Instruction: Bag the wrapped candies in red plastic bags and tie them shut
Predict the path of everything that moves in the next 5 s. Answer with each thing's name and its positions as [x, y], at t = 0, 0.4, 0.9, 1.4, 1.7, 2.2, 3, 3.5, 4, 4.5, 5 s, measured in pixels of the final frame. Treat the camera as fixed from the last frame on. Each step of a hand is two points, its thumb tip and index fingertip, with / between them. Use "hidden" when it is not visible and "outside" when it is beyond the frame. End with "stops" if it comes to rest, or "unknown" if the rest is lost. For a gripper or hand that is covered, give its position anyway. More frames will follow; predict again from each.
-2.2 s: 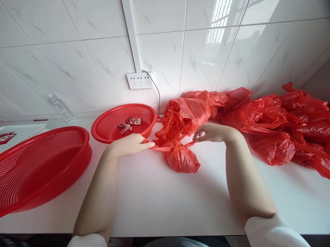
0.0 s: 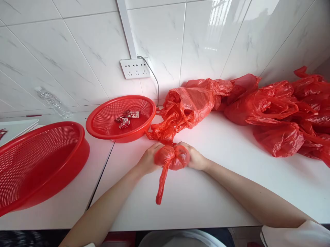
red plastic bag: [172, 156] [171, 156] [177, 157] [173, 153] [176, 157] [252, 128] outside outside hidden hidden hidden
red plastic bag: [162, 132] [162, 132] [162, 132] [162, 132] [162, 132] [162, 132] [163, 131] [163, 148] [161, 153] [166, 142] [167, 141]
right hand: [177, 162]/[173, 153] [178, 157]/[176, 157] [182, 149]/[175, 141] [195, 138]/[188, 136] [183, 154]/[175, 139] [248, 115]/[241, 112] [177, 132]/[172, 128] [165, 154]/[162, 153] [165, 151]/[162, 146] [200, 124]/[193, 121] [211, 122]/[198, 119]

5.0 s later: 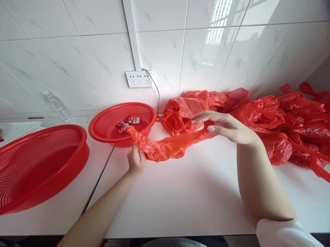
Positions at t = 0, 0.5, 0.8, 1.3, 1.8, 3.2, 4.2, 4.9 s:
red plastic bag: [166, 147] [163, 158] [164, 158] [162, 152] [167, 157] [160, 162] [156, 152] [156, 152]
red KitKat candy: hidden hidden hidden hidden hidden [127, 129] [128, 117] [159, 139]
left hand: [141, 148]/[142, 145] [146, 150]/[144, 149] [140, 147]/[142, 146] [182, 194]/[184, 195] [150, 161]/[156, 159] [143, 161]/[149, 147] [132, 121]/[136, 113] [159, 144]/[159, 131]
right hand: [206, 129]/[195, 126] [171, 157]/[169, 164] [170, 161]/[166, 154] [167, 162]/[159, 158] unknown

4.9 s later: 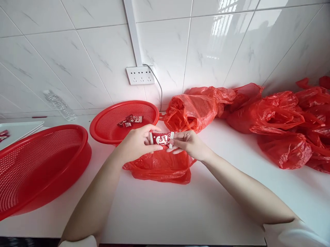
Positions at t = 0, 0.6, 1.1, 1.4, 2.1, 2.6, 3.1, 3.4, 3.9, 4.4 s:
red plastic bag: [161, 166] [161, 166] [164, 155] stops
red KitKat candy: [162, 139] [173, 152] stops
dark red wrapped candy: [123, 123] [123, 123] [123, 125] [124, 124] [124, 125] [159, 134] [163, 158] stops
left hand: [162, 147]/[162, 132] [136, 118]/[134, 114] [125, 130]/[127, 121] [122, 128]/[124, 129] [125, 130]/[124, 127] [159, 142]/[165, 133] [150, 114]/[153, 110] unknown
right hand: [168, 143]/[164, 142] [166, 173]/[162, 170] [167, 202]/[162, 189] [167, 200]/[162, 189] [167, 197]/[163, 188] stops

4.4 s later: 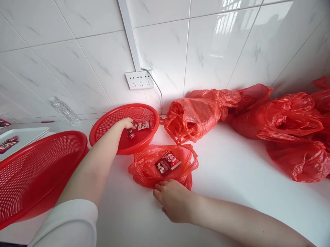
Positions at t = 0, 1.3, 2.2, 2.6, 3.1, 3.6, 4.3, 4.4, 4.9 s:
red plastic bag: [161, 167] [160, 166] [156, 180] stops
red candy packet with gold lettering and flowers: [134, 125] [154, 135] [165, 138] [162, 140] [165, 147] [163, 153] [168, 146] [168, 149] [170, 150]
left hand: [140, 131]/[137, 128] [159, 142]/[160, 141] [148, 131]/[156, 124] [162, 143]/[164, 142] [159, 144]/[152, 155] [161, 149]/[149, 159] [168, 155]/[167, 158] [169, 157]/[167, 159] [170, 154]/[160, 161]
right hand: [167, 210]/[161, 199] [157, 204]/[157, 198] [164, 157]/[163, 160] [169, 151]/[168, 152] [164, 156]/[163, 157] [168, 154]/[165, 160] [172, 150]/[171, 149] [171, 149]/[170, 145] [173, 144]/[176, 153]

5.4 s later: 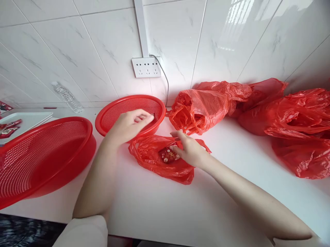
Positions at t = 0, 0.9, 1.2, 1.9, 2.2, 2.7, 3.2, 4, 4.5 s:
red plastic bag: [164, 159] [165, 156] [165, 156] [165, 166] stops
red and white double-happiness candy packet: [148, 116] [148, 116] [150, 118] [167, 115] [172, 117] [168, 132] [171, 132] [166, 123] [168, 123]
small red and white wrapped candy: hidden hidden hidden [150, 134] [158, 138] hidden hidden hidden hidden
left hand: [153, 120]/[152, 121] [145, 122]/[143, 115] [149, 123]/[147, 119] [157, 110]/[153, 128] [167, 120]/[165, 132] [170, 136]/[160, 139] [171, 135]/[156, 139] [172, 132]/[168, 128] [172, 127]/[168, 125]
right hand: [173, 145]/[170, 136] [160, 196]/[149, 180] [160, 196]/[149, 180] [167, 153]/[159, 156] [178, 127]/[174, 129] [176, 142]/[177, 146] [178, 133]/[177, 136] [179, 131]/[180, 133] [181, 126]/[180, 129]

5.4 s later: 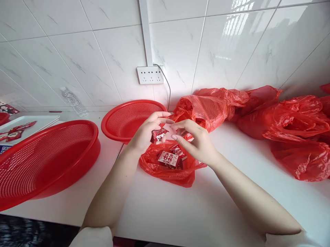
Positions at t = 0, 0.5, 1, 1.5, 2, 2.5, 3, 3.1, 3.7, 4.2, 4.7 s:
red plastic bag: [168, 165] [168, 165] [168, 165] [168, 165] [170, 165] [171, 163] [168, 161] [168, 161] [168, 165] [175, 160] [187, 176]
small red and white wrapped candy: [159, 135] [179, 128] [177, 126] [175, 160] hidden hidden hidden hidden hidden hidden hidden
left hand: [163, 127]/[170, 116] [176, 122]/[182, 124] [170, 117]/[178, 123] [159, 126]/[160, 126] [152, 155]/[139, 151] [147, 143]/[146, 143] [151, 144]/[147, 145] [151, 145]/[146, 145] [148, 134]/[140, 141] [123, 104]/[137, 104] [201, 154]/[198, 148]
right hand: [175, 138]/[170, 132] [187, 126]/[188, 130] [188, 122]/[190, 128] [183, 142]/[183, 147] [198, 157]/[194, 149] [208, 137]/[204, 133] [176, 200]/[168, 191] [176, 201]/[168, 193] [197, 136]/[199, 126] [230, 114]/[229, 105] [197, 143]/[184, 139]

